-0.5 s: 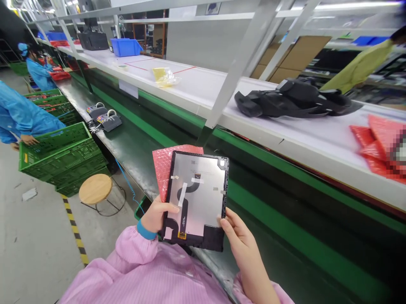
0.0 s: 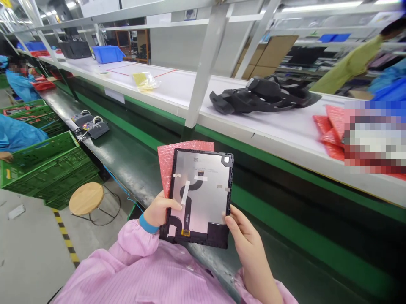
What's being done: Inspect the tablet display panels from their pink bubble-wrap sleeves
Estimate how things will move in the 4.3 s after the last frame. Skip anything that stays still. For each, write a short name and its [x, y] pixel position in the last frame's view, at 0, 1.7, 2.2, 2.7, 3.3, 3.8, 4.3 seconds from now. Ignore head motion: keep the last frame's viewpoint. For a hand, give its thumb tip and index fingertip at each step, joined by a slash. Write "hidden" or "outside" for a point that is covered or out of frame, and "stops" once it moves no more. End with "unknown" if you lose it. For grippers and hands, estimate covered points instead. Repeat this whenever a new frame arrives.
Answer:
tablet display panel with silver back: [200, 198] [186, 198] [176, 210] [176, 210] [176, 210] [176, 210] hidden
pink bubble-wrap sleeve: [167, 166] [184, 203] [179, 204] [179, 204] [179, 204] [179, 204] hidden
tablet display panel with silver back: [381, 142] [399, 145] [279, 189] [193, 220] [195, 193] [196, 169] [187, 198]
pink bubble-wrap sleeve: [336, 122] [354, 117] [297, 172] [230, 236] [186, 195] [173, 165] [156, 181]
left hand: [181, 208]/[186, 188] [171, 190]/[169, 186] [162, 187]/[161, 182] [158, 191]/[163, 180] [211, 223]/[206, 197] [189, 196]/[189, 191] [177, 199]/[181, 198]
right hand: [225, 216]/[222, 206] [369, 153]/[367, 159] unknown

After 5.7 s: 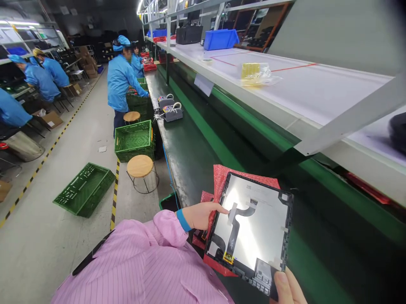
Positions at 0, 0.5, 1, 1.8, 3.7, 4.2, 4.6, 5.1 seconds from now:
tablet display panel with silver back: [251, 232] [255, 232] [257, 233] [258, 234] [253, 236] [255, 239] [323, 266] outside
pink bubble-wrap sleeve: [222, 182] [263, 171] [275, 174] [277, 175] [222, 206] [222, 207] [246, 229] [242, 236]
left hand: [226, 215]/[237, 217] [227, 216]/[239, 219] [227, 218]/[233, 221] [228, 218]/[241, 223] [228, 214]/[240, 219] [229, 214]/[237, 219] [233, 197]/[243, 206] [225, 197]/[237, 202]

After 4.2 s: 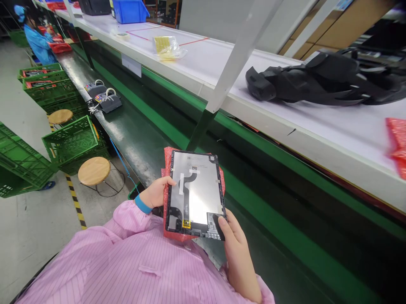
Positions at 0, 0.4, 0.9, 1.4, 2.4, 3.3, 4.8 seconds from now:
tablet display panel with silver back: [196, 194] [233, 190] [335, 246] [191, 189] [182, 196] [182, 191] [182, 191]
pink bubble-wrap sleeve: [169, 182] [187, 191] [187, 197] [182, 182] [182, 196] [181, 192] [181, 192]
tablet display panel with silver back: outside outside outside outside outside outside [218, 223]
left hand: [175, 186]/[181, 186] [172, 170]/[179, 174] [167, 173]/[176, 173] [174, 167]/[185, 176] unknown
right hand: [219, 216]/[215, 207] [226, 211]/[219, 207] [253, 224]/[264, 222] [215, 208]/[206, 201] [194, 212]/[191, 203] [295, 192]/[296, 180] [269, 196]/[248, 189]

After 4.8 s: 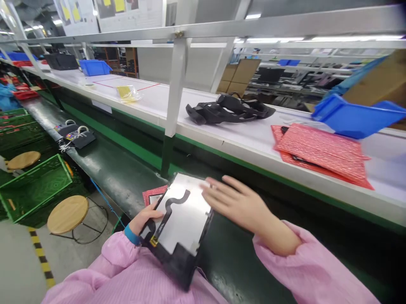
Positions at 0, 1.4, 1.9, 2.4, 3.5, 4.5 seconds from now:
tablet display panel with silver back: [179, 226] [145, 205] [135, 199] [138, 201] [158, 215] [166, 223]
pink bubble-wrap sleeve: [324, 152] [204, 242] [206, 244] [202, 219] [183, 216] [165, 219]
left hand: [163, 211]/[168, 194] [153, 208]/[150, 188] [151, 208]/[147, 186] [145, 201]/[146, 189] [151, 211]/[152, 208] [152, 210]/[154, 205]
right hand: [216, 196]/[202, 194] [196, 242]/[199, 239] [208, 241]/[211, 242] [198, 218]/[196, 210] [176, 222]/[176, 211] [182, 225]/[185, 215]

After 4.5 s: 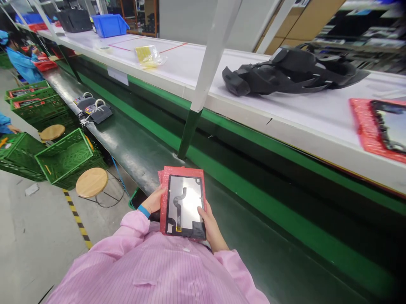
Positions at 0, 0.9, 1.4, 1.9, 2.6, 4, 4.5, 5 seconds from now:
tablet display panel with silver back: [186, 206] [201, 183] stops
pink bubble-wrap sleeve: [181, 198] [164, 178] stops
tablet display panel with silver back: [390, 127] [390, 127] outside [254, 220] hidden [188, 185] [186, 183] [203, 225]
pink bubble-wrap sleeve: [365, 127] [365, 127] [365, 127] [365, 127] [256, 163] [212, 187] stops
right hand: [198, 206]/[201, 197] [383, 153]/[402, 139] outside [351, 230]/[299, 225] [244, 201]/[229, 201] unknown

